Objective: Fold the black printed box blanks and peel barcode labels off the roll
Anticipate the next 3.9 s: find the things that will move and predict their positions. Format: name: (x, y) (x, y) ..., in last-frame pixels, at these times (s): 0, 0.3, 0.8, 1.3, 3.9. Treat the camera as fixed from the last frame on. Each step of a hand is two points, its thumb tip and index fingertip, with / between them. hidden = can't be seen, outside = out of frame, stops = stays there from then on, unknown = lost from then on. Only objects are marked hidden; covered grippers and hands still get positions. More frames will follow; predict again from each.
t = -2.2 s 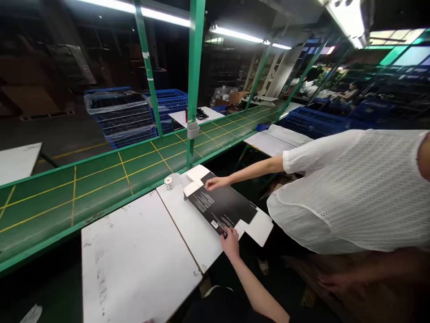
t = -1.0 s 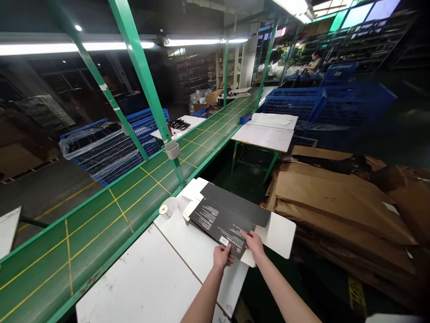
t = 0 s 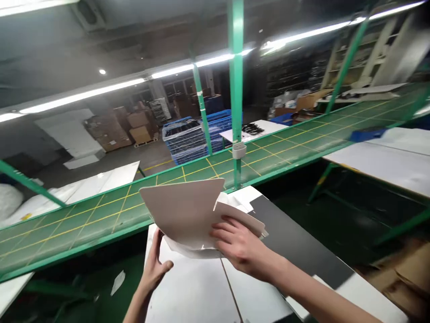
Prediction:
black printed box blank: (198, 224) (185, 246) (160, 250) (168, 246) (220, 284)
left hand: (168, 257)/(161, 222) (151, 275)/(155, 247) (140, 285)/(132, 273) (128, 269)/(130, 264) (196, 230)/(197, 227)
right hand: (225, 244)/(217, 251) (193, 264)/(188, 275) (178, 251)/(174, 250) (201, 230)/(201, 225) (209, 240)/(212, 233)

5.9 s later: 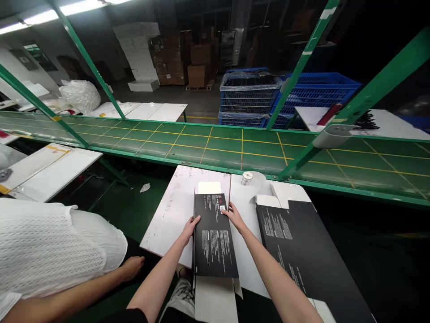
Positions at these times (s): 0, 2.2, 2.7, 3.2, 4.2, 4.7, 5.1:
black printed box blank: (215, 240) (218, 242) (217, 242) (219, 235) (218, 239) (217, 237) (219, 251)

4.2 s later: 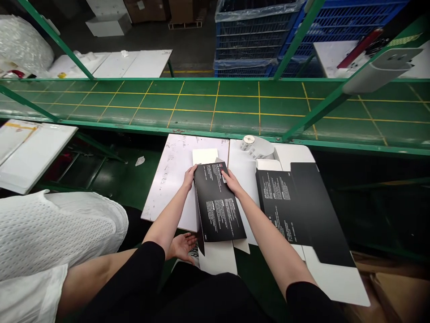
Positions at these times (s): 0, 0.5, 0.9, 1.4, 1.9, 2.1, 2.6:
black printed box blank: (217, 206) (216, 205) (218, 217) (217, 217) (206, 214) (203, 219) (195, 212)
right hand: (222, 170)/(221, 165) (225, 169)/(223, 166) (229, 188)/(228, 186) (239, 193)/(239, 193) (231, 194)/(232, 194) (225, 194)/(226, 192) (221, 192)/(220, 191)

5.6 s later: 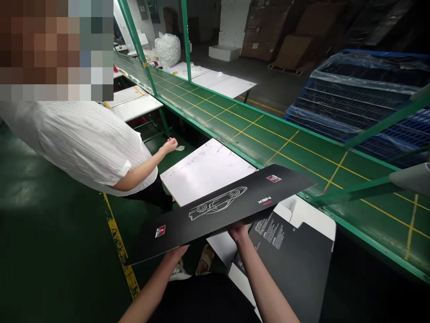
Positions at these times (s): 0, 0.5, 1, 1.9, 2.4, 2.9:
black printed box blank: hidden (201, 203) (208, 210) (198, 194) (202, 192) (202, 197)

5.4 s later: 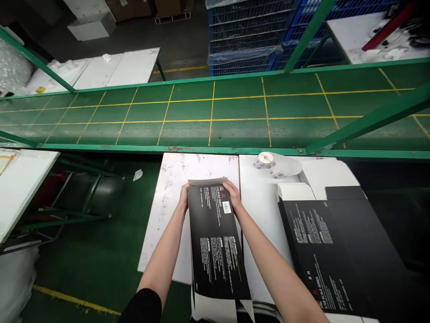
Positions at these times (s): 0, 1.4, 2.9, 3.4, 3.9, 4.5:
black printed box blank: (215, 242) (219, 239) (205, 208) (212, 225) (218, 243) (222, 244)

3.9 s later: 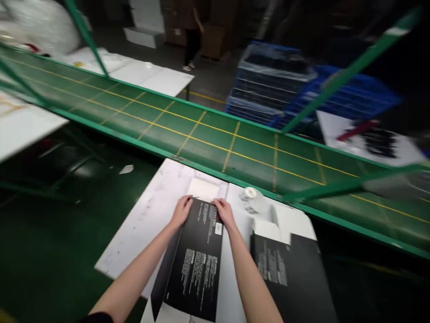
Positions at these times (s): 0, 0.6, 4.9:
black printed box blank: (195, 258) (196, 260) (197, 235)
left hand: (192, 199)/(195, 197) (203, 194)/(201, 198) unknown
right hand: (212, 198)/(210, 198) (229, 203)/(231, 205) (252, 207)/(247, 192)

